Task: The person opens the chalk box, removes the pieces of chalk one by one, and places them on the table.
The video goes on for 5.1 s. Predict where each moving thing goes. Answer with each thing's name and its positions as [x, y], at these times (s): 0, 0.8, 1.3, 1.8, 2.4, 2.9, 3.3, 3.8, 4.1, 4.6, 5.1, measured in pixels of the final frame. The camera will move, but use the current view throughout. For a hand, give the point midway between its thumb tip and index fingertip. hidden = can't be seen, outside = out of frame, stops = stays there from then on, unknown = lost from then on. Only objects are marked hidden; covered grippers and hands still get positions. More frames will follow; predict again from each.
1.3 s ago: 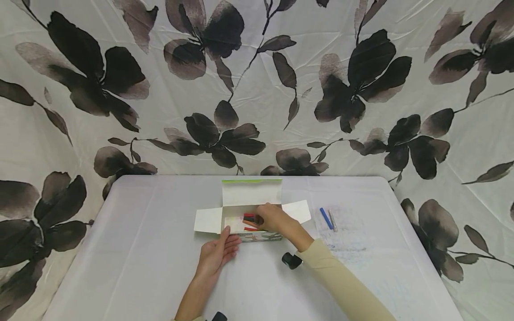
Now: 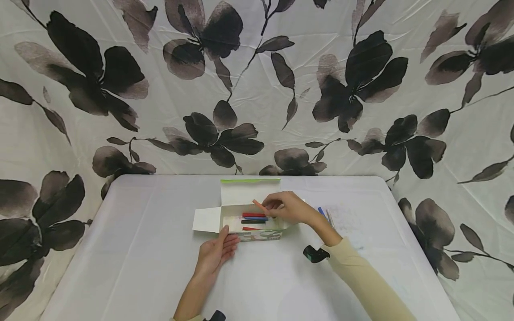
orange chalk stick: [262, 209] [301, 191] [323, 197] [336, 209] [339, 218] stops
right hand: [257, 210] [295, 192] [316, 199] [327, 209] [331, 219] [331, 210] [323, 198] [300, 192] [284, 195] [261, 208] [249, 221]

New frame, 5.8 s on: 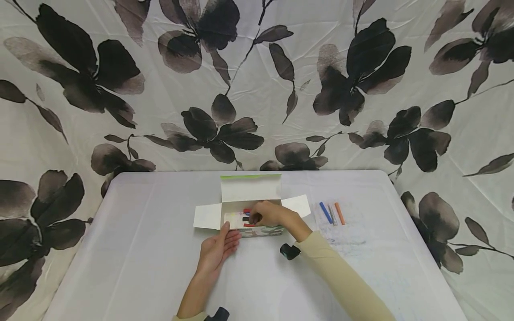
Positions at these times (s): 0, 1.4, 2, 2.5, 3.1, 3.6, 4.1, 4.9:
red chalk stick: [251, 225] [280, 201] [309, 194] [323, 201] [322, 214] [319, 220] stops
right hand: [245, 223] [269, 199] [300, 190] [313, 196] [312, 210] [309, 214] [311, 209] [297, 188]

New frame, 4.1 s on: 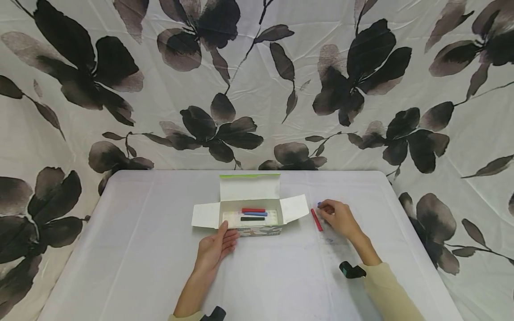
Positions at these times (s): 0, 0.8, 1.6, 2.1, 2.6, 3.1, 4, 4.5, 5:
pale yellow chalk stick: hidden hidden hidden hidden hidden hidden [267, 209] [286, 202] [307, 197]
right hand: [310, 209] [296, 188] [261, 203] [247, 217] [243, 223] [244, 224] [256, 206] [276, 197] [298, 191]

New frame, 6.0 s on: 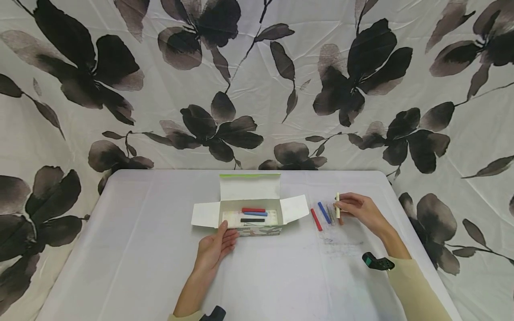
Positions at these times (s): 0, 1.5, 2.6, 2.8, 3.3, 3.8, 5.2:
pale yellow chalk stick: [337, 206] [344, 216] stops
right hand: [328, 200] [335, 202] [294, 187] [283, 189] [263, 200] [249, 210] [244, 223]

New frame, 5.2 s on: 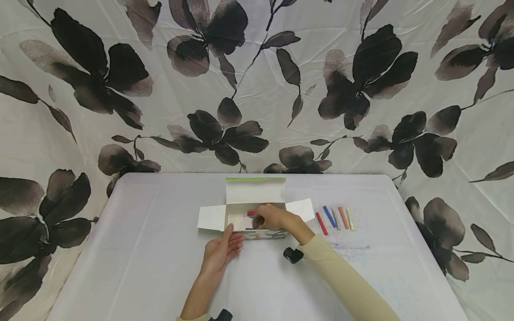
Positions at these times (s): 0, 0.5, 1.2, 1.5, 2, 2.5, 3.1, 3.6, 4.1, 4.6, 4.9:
black chalk stick: [257, 223] [260, 216] [286, 203] [299, 204] [322, 213] [332, 227] [335, 247] stops
right hand: [249, 226] [251, 217] [278, 202] [291, 203] [312, 211] [325, 225] [326, 243] [324, 246] [325, 237] [321, 215] [313, 206]

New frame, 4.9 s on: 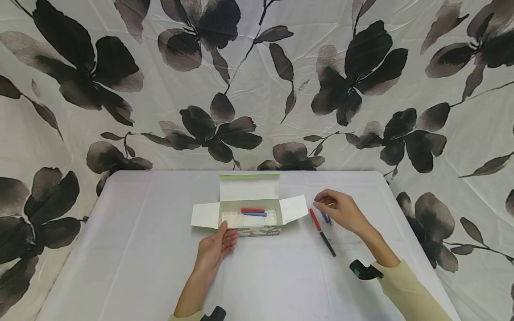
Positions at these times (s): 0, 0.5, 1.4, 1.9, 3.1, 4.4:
white chalk stick: hidden hidden hidden hidden [255, 215] [304, 209]
right hand: [306, 202] [285, 198] [248, 214] [239, 223] [243, 212] [292, 200]

